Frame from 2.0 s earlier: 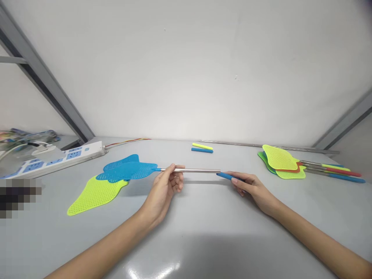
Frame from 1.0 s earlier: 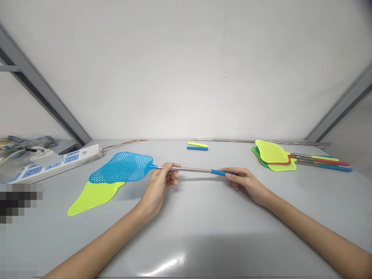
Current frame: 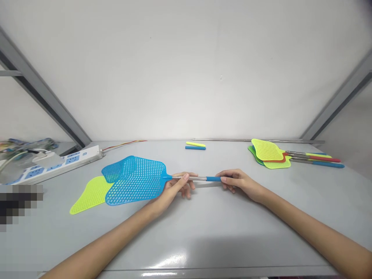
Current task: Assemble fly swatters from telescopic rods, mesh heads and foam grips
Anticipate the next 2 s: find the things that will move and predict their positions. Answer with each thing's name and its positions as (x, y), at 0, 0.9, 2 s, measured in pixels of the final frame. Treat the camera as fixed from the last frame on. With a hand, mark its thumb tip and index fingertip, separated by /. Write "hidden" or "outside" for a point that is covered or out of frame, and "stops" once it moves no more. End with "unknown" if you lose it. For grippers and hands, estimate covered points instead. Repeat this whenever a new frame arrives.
blue fly swatter with metal rod: (149, 180) (140, 231) (142, 243)
blue foam grip: (217, 179) (220, 198) (218, 208)
left hand: (190, 176)/(198, 177) (199, 205)/(193, 217) (203, 218)/(196, 222)
right hand: (223, 179)/(215, 179) (224, 200)/(221, 205) (220, 208)/(222, 218)

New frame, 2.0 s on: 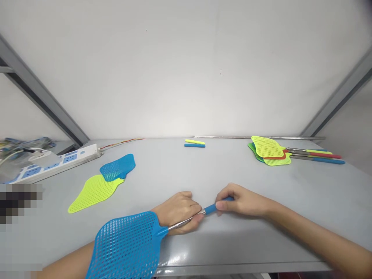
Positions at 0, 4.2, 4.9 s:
blue fly swatter with metal rod: (139, 242) (158, 169) (157, 170)
blue foam grip: (216, 206) (216, 175) (216, 177)
right hand: (218, 206)/(220, 216) (223, 176)/(216, 180) (222, 177)/(217, 183)

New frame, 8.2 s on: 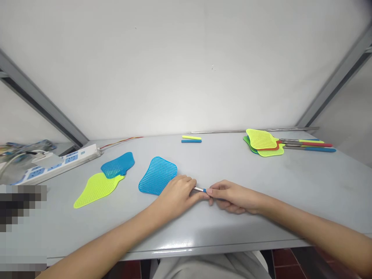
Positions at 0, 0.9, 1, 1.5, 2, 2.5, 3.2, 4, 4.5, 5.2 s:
blue fly swatter with metal rod: (162, 176) (155, 179) (155, 179) (156, 188) (156, 189) (158, 178) (154, 169) (150, 171) (149, 175) (162, 160)
blue foam grip: (209, 192) (208, 190) (207, 189) (207, 192) (207, 191) (207, 189) (208, 180) (211, 179) (209, 175) (219, 157)
left hand: (206, 195)/(192, 196) (207, 193)/(188, 197) (206, 193)/(188, 196) (205, 195)/(191, 199) (207, 193)/(193, 201) (204, 190)/(201, 193) (197, 180)/(198, 180) (195, 178)/(196, 179) (194, 176)/(196, 176) (197, 184)/(209, 171)
right hand: (210, 190)/(212, 204) (211, 187)/(213, 202) (211, 186)/(215, 201) (208, 188)/(213, 204) (207, 188)/(211, 203) (209, 185)/(211, 198) (212, 177)/(209, 188) (214, 173)/(213, 185) (214, 175)/(211, 181) (227, 155)/(222, 161)

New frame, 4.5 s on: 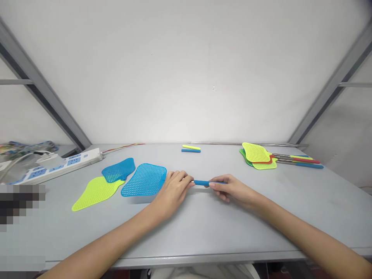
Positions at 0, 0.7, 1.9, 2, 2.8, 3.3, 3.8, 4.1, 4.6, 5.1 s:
blue fly swatter with metal rod: (151, 181) (164, 167) (214, 195) (214, 195) (209, 180) (209, 181) (209, 181) (209, 184) stops
blue foam grip: (208, 184) (217, 168) (238, 161) (238, 161) (250, 159) (249, 158) (251, 153) (250, 151) (254, 149) (254, 150)
left hand: (193, 184)/(194, 184) (196, 192)/(207, 180) (195, 184)/(208, 185) (194, 185)/(208, 189) (197, 183)/(201, 190) (195, 184)/(197, 187) (195, 185)/(199, 189) (198, 189)/(199, 194) (196, 192)/(199, 197) (195, 191)/(198, 196)
right hand: (212, 185)/(209, 190) (224, 166)/(220, 171) (238, 156)/(239, 159) (238, 156)/(239, 159) (251, 157)/(250, 159) (252, 154)/(249, 156) (226, 163)/(221, 168) (224, 164)/(215, 169) (224, 166)/(217, 173) (224, 167)/(219, 174)

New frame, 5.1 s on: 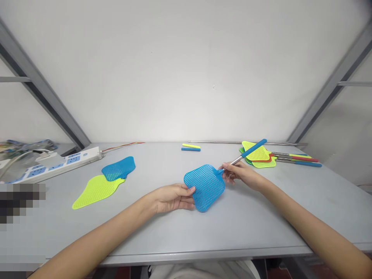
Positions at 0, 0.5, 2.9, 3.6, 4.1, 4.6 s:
blue fly swatter with metal rod: (210, 184) (213, 178) hidden hidden (260, 152) (257, 151)
blue foam grip: (254, 148) (255, 144) hidden hidden (304, 155) (302, 155)
right hand: (224, 165)/(219, 172) (229, 157)/(225, 166) unknown

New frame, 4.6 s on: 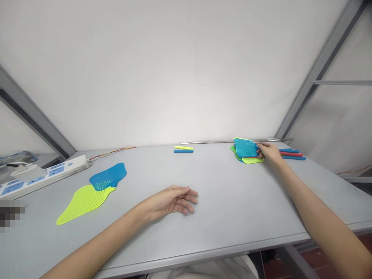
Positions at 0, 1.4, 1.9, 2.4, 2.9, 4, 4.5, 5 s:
blue mesh swatter head: (108, 176) (108, 176) (108, 176) (108, 176) (108, 176) hidden (116, 174) (117, 173)
right hand: (257, 146)/(255, 145) (257, 145)/(255, 145) (255, 145)/(254, 146) (255, 145)/(253, 146) (257, 143)/(254, 144) (221, 161)/(216, 163) (220, 161)/(216, 163) (213, 147)/(213, 144)

